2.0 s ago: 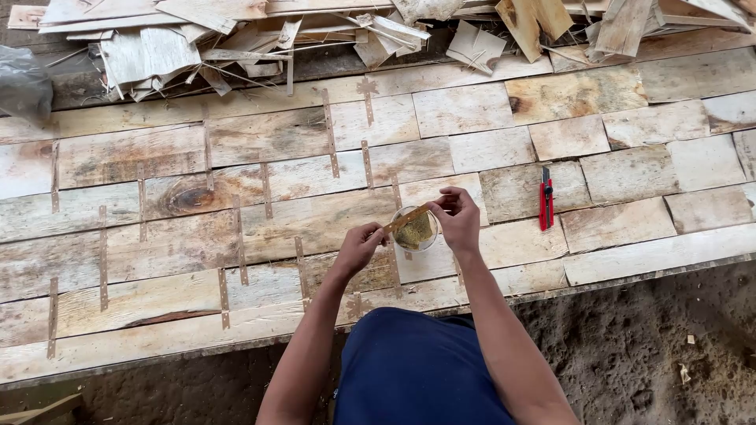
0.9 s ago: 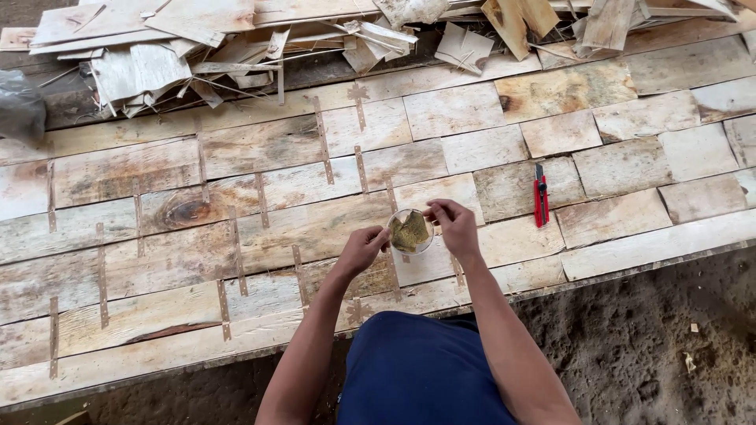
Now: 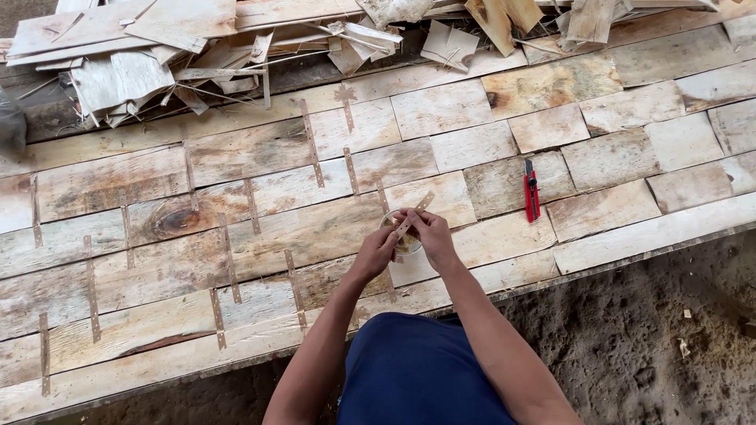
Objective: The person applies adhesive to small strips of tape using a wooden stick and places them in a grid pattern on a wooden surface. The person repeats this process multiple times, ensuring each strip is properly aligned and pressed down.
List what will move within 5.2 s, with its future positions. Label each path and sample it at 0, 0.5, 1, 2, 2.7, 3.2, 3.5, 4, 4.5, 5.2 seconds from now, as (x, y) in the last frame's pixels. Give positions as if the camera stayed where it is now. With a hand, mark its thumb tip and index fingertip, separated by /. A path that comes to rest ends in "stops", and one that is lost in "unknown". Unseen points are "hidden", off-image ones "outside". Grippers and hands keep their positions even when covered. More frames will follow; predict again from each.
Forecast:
perforated brown tape strip: (410, 218) (407, 221) (411, 218) (408, 223) (405, 224) (397, 232) (397, 244) (397, 267) (392, 249) (391, 244)
left hand: (396, 234)/(402, 243) (391, 238)/(392, 251) (386, 243)/(388, 255) (382, 241)/(382, 254) (373, 240)/(372, 247) (374, 242)/(374, 248) (380, 244)/(384, 250) (371, 244)/(379, 256) (375, 245)/(385, 249) (374, 236)/(376, 233)
right hand: (407, 210)/(398, 210) (415, 204)/(405, 203) (433, 193)/(422, 192) (438, 195)/(433, 192) (438, 203)/(436, 198) (404, 208)/(401, 199) (373, 238)/(366, 233) (374, 249)/(367, 243) (378, 244)/(373, 239) (378, 235)/(369, 221)

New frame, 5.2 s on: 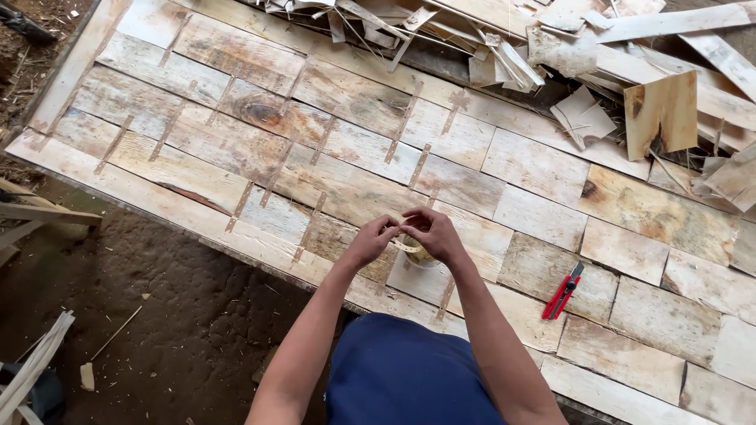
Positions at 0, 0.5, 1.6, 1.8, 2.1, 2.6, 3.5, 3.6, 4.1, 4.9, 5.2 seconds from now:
perforated brown tape strip: (406, 246) (408, 237) (404, 240) (397, 226) (394, 225) (393, 227) (402, 237) (398, 225) (407, 214) (402, 221) (398, 225)
left hand: (397, 230)/(401, 229) (399, 228)/(401, 227) (388, 228)/(392, 226) (388, 227)/(393, 225) (390, 226)/(390, 224) (389, 226)/(390, 223) (389, 228)/(388, 225) (385, 230)/(386, 226) (361, 224)/(363, 220) (385, 229)/(386, 226) (391, 228)/(392, 224)
right hand: (400, 230)/(402, 214) (400, 228)/(401, 214) (398, 228)/(400, 215) (397, 227)/(398, 214) (393, 230)/(392, 217) (390, 229)/(390, 216) (396, 229)/(394, 213) (405, 227)/(403, 210) (451, 206)/(455, 191) (414, 214)/(412, 204) (392, 227)/(390, 216)

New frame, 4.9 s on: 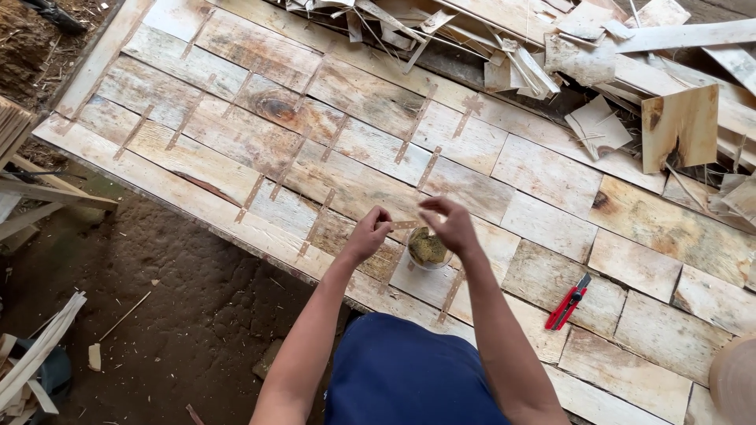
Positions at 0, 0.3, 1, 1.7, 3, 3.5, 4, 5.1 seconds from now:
perforated brown tape strip: (408, 223) (403, 226) (402, 228) (399, 224) (452, 225) (478, 222) (422, 181) (415, 231)
left hand: (391, 230)/(392, 227) (396, 229)/(398, 226) (397, 231)/(398, 226) (396, 229)/(398, 225) (367, 224)/(368, 224) (359, 225)/(365, 221) (364, 231)/(362, 217) (408, 272)/(428, 250)
right hand: (419, 216)/(419, 206) (397, 228)/(395, 216) (399, 230)/(400, 216) (398, 231)/(398, 218) (459, 207)/(475, 201) (488, 226)/(492, 227) (430, 194)/(436, 192) (436, 254)/(435, 255)

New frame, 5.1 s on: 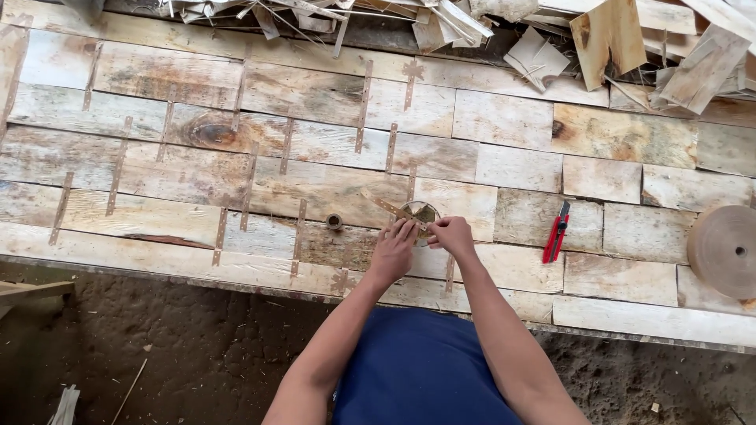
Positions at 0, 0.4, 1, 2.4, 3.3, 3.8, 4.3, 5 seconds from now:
perforated brown tape strip: (399, 213) (396, 212) (394, 211) (420, 226) (427, 232) (432, 234) (439, 237) (450, 239)
right hand: (427, 228)/(426, 229) (423, 229)/(423, 231) (424, 229)/(423, 235) (422, 232)/(421, 236) (434, 241)/(432, 243) (445, 243)/(443, 247) (459, 247)/(458, 252) (480, 250)/(480, 255)

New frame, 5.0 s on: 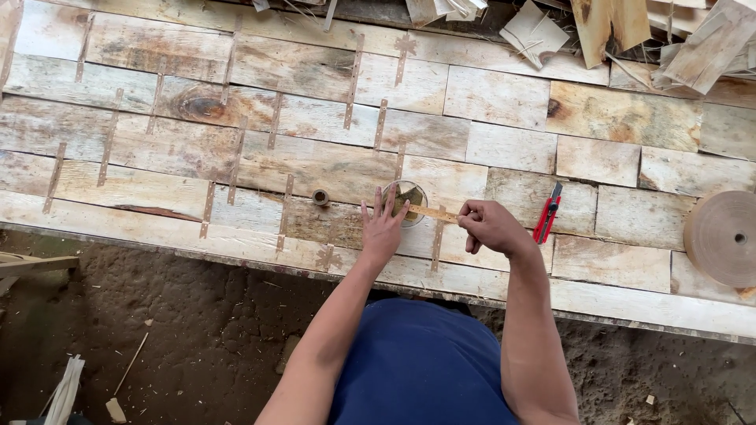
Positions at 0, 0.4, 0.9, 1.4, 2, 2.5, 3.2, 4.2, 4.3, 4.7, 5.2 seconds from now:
perforated brown tape strip: (433, 214) (485, 187) (479, 186) (469, 173) (427, 184) (420, 190) (460, 177) (484, 154) (482, 154) (476, 149) (467, 144)
left hand: (389, 226)/(408, 206) (414, 216)/(414, 184) (475, 188)/(482, 183) (465, 174)/(467, 151) (430, 182)/(426, 162) (407, 192)/(406, 174) (443, 193)/(446, 178) (460, 202)/(452, 183) (462, 202)/(454, 185) (463, 194)/(454, 183) (457, 185)/(449, 180)
right hand: (460, 223)/(460, 228) (503, 193)/(495, 203) (484, 188)/(484, 197) (498, 160)/(505, 160) (435, 179)/(456, 169) (431, 185)/(454, 172) (480, 174)/(498, 152) (510, 106)/(521, 90) (505, 106)/(515, 88) (490, 107)/(494, 89) (476, 102)/(481, 85)

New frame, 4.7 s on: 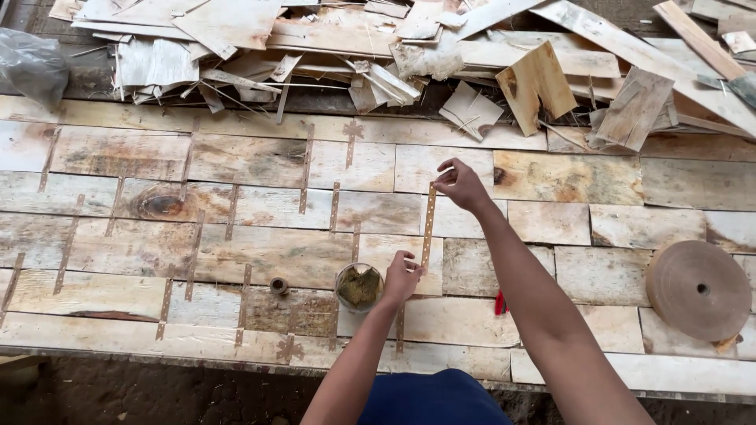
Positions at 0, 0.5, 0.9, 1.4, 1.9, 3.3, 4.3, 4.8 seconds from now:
perforated brown tape strip: (429, 227) (424, 217) stops
left hand: (422, 271)/(414, 259) (420, 257)/(412, 251) stops
right hand: (435, 188)/(437, 171) (426, 179)/(429, 163) (420, 185)/(424, 168) (420, 185)/(423, 169) (420, 184)/(424, 168) (420, 183)/(419, 169) (419, 181)/(419, 166) (419, 177)/(430, 164)

